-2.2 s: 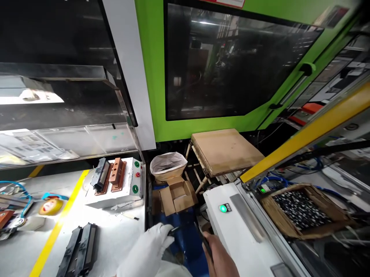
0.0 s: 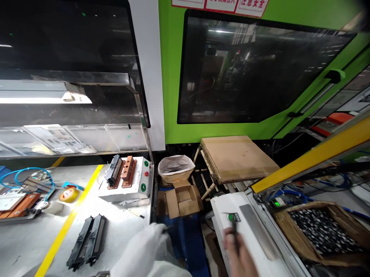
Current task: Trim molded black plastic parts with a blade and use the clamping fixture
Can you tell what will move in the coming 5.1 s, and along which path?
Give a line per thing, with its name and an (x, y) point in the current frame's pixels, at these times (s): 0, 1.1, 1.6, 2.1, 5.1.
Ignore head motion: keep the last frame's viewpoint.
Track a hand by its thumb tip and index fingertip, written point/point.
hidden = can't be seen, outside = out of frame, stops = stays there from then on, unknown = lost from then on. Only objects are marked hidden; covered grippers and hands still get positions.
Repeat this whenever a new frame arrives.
small thin dark blade: (168, 227) (171, 218) (176, 223) (178, 224) (165, 229)
long black-handled trimming knife: (235, 231) (205, 231) (209, 235) (211, 238) hidden
left hand: (165, 236)/(167, 234) (172, 223)/(173, 229) (175, 230)/(176, 233) (175, 231)/(177, 234) (163, 238)/(163, 246)
right hand: (232, 232)/(227, 229) (201, 225)/(198, 225) (205, 232)/(202, 230) (206, 233)/(203, 232) unknown

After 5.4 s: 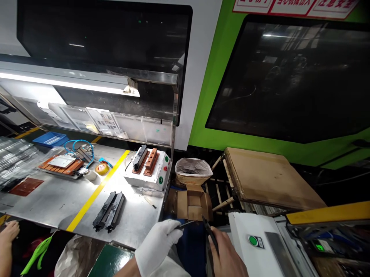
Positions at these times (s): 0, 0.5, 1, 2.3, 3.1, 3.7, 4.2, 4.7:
small thin dark blade: (184, 225) (185, 226) (185, 226) (177, 226) (183, 232) (180, 234) (181, 234) (184, 232)
long black-handled trimming knife: (211, 235) (208, 237) (206, 239) (226, 239) (220, 246) (216, 248) stops
left hand: (182, 231)/(182, 238) (181, 232)/(180, 240) (181, 232)/(180, 240) (176, 231)/(174, 239) (178, 240)/(181, 245) (180, 241)/(179, 249) (179, 243)/(180, 249) (181, 240)/(184, 244)
right hand: (210, 236)/(208, 228) (207, 241)/(205, 232) (207, 242)/(204, 233) (221, 236)/(218, 230) (216, 243)/(210, 238) (211, 246)/(207, 240) unknown

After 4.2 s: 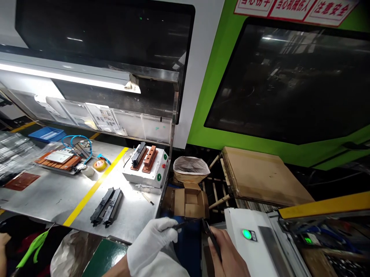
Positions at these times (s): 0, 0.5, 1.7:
small thin dark blade: (179, 225) (181, 224) (186, 225)
left hand: (177, 234)/(177, 239) (178, 231)/(181, 235) (184, 234)/(180, 248)

